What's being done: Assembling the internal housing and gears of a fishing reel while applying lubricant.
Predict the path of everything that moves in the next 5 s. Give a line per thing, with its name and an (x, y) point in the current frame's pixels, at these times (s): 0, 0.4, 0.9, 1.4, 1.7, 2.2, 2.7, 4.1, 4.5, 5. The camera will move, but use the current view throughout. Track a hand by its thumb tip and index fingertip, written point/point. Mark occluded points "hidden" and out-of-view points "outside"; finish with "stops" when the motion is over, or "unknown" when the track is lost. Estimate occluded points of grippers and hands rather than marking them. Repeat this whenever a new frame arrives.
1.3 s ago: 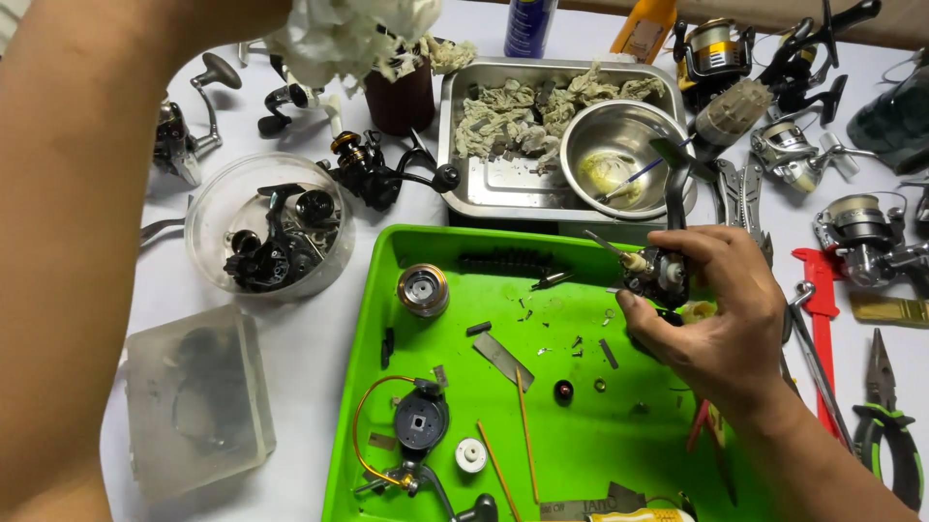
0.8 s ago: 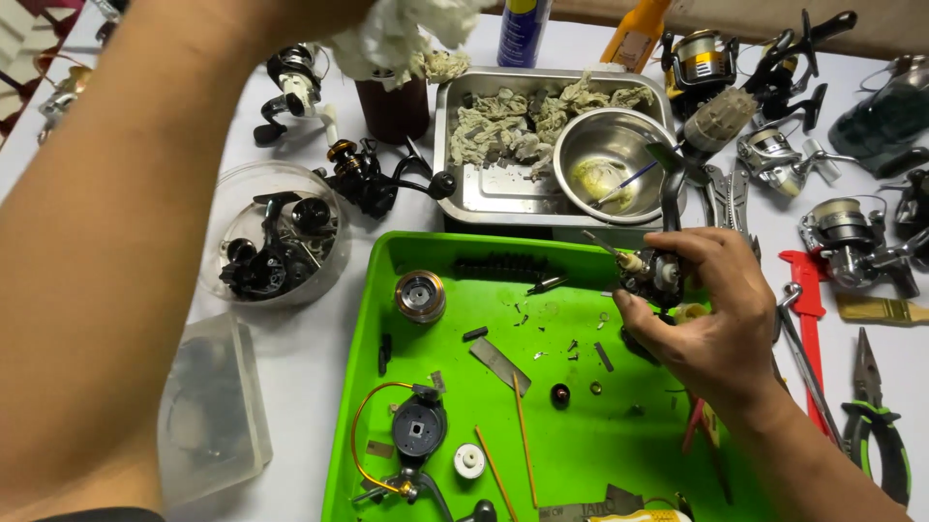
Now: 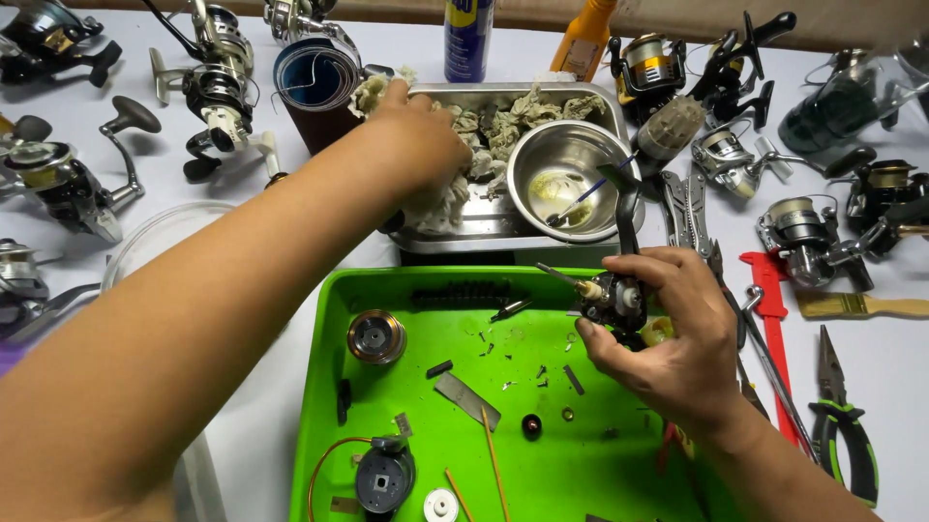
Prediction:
open fishing reel body with gears: (617, 296) (635, 286) (656, 279) (697, 265) (700, 259) (696, 258) (702, 254) (706, 260) (700, 258) (697, 257)
round steel bowl with blue brush: (572, 180) (572, 181) (543, 120) (491, 140) (499, 292) (526, 498) stops
wad of crumpled white tissues: (433, 196) (508, 194) stops
clump of greasy gray-green tissues: (531, 115) (531, 115) (531, 115) (531, 115) (531, 115) (531, 115) (531, 115) (561, 160) (566, 90) (553, 148)
left hand: (424, 196)/(455, 169) (527, 152)/(489, 163) (457, 88)/(463, 92) (408, 102)/(412, 119) (442, 214)/(423, 238) (460, 422)/(458, 426) (522, 390)/(480, 378) (546, 143)/(568, 138) (546, 118)/(555, 93) (510, 142)/(559, 127)
right hand: (588, 323)/(614, 265) (607, 311)/(636, 257) (629, 304)/(659, 254) (666, 288)/(701, 238) (670, 278)/(708, 228) (664, 279)/(701, 228) (674, 274)/(709, 224) stops

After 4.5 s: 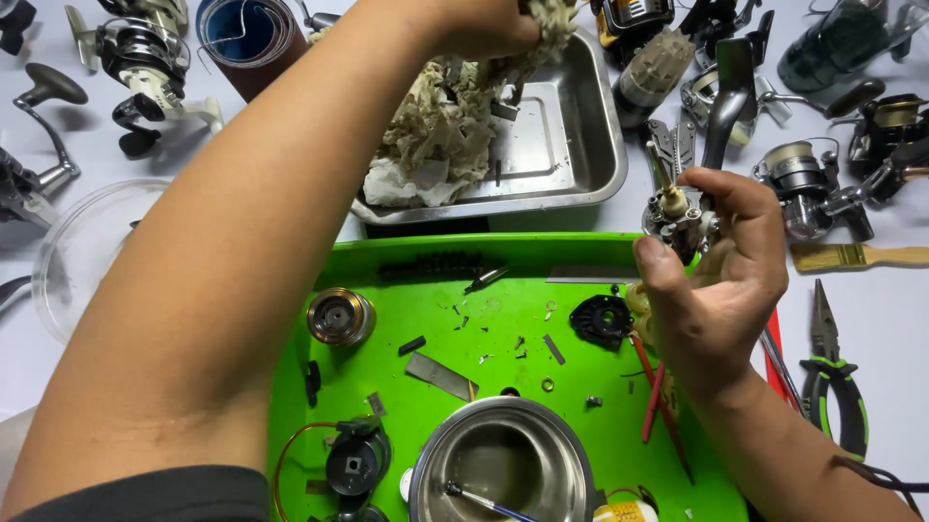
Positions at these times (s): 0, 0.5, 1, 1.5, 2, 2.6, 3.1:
clump of greasy gray-green tissues: (537, 32) (525, 100) (556, 65) (545, 88) (547, 82) (541, 73) (541, 73)
left hand: (520, 67)/(529, 38) (480, 97)/(534, 77) (508, 65)/(539, 33) (524, 51)/(548, 56) (506, 64)/(546, 54) (468, 133)/(498, 94) (484, 90)/(522, 61)

